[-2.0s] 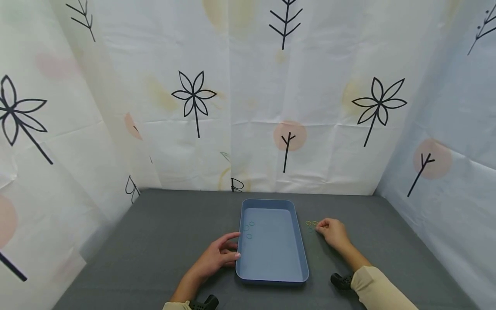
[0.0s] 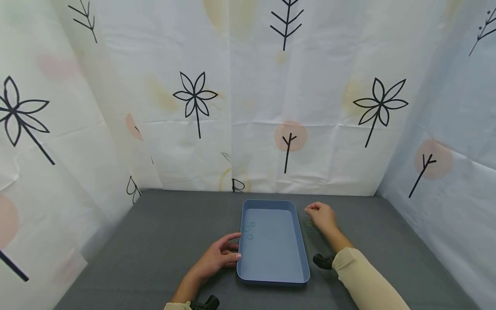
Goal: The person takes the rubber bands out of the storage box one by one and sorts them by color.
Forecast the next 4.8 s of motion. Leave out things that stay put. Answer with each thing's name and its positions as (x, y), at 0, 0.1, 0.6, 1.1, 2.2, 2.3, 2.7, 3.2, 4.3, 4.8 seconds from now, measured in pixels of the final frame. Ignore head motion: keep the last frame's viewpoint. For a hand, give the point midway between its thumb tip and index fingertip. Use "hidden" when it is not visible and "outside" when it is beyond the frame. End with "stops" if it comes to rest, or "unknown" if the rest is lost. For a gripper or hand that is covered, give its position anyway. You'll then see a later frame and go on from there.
right hand: (306, 211) (303, 209) (291, 206) (277, 207) (257, 218) (256, 219) (251, 222) (251, 226) (253, 231) (255, 229)

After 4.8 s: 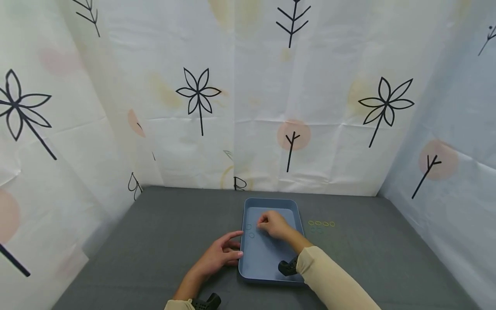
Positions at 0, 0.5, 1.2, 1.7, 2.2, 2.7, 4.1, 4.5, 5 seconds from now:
green rubber band: (257, 225) (266, 218) (286, 215) (299, 216) (311, 222) (319, 227) (325, 230) stops
right hand: (258, 227) (267, 220) (286, 216) (301, 217) (313, 223) (322, 228) (329, 230) (329, 225) (323, 217)

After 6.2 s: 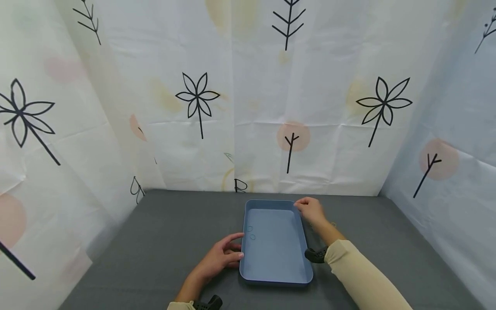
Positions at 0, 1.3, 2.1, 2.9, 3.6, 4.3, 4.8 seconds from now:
green rubber band: (253, 237) (253, 237) (253, 237) (251, 235) (253, 233) (260, 224) (270, 220)
right hand: (295, 206) (261, 219) (251, 232) (251, 237) (252, 233) (260, 223) (269, 219)

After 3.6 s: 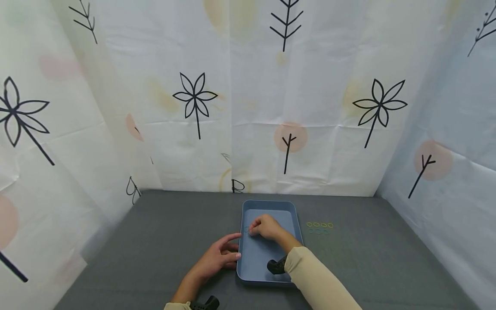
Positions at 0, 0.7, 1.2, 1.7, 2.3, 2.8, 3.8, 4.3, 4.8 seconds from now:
green rubber band: (250, 233) (257, 224) (267, 221) (281, 216) (297, 217) (309, 221) (325, 228) (330, 231) (331, 231)
right hand: (249, 234) (257, 224) (267, 219) (281, 215) (299, 217) (310, 221) (327, 229) (333, 231) (334, 232)

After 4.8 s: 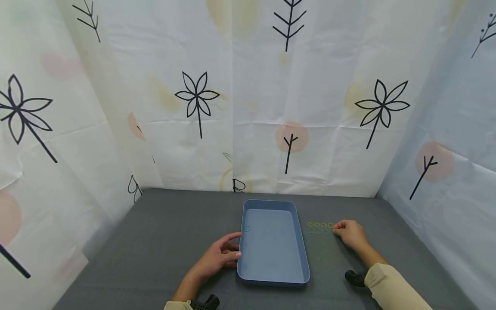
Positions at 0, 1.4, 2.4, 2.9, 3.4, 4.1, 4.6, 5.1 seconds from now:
right hand: (335, 233) (322, 213) (301, 201) (285, 200) (272, 206) (260, 214) (254, 220) (248, 225)

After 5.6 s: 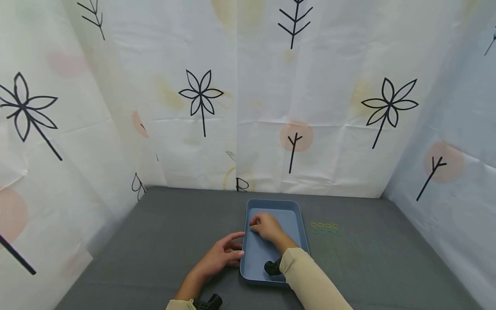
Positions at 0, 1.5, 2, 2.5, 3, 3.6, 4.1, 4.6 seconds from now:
green rubber band: (251, 227) (251, 228) (252, 228) (253, 226) (258, 221) (273, 212) (286, 209) (300, 210)
right hand: (249, 228) (251, 229) (251, 229) (252, 227) (258, 221) (272, 212) (286, 208) (301, 210)

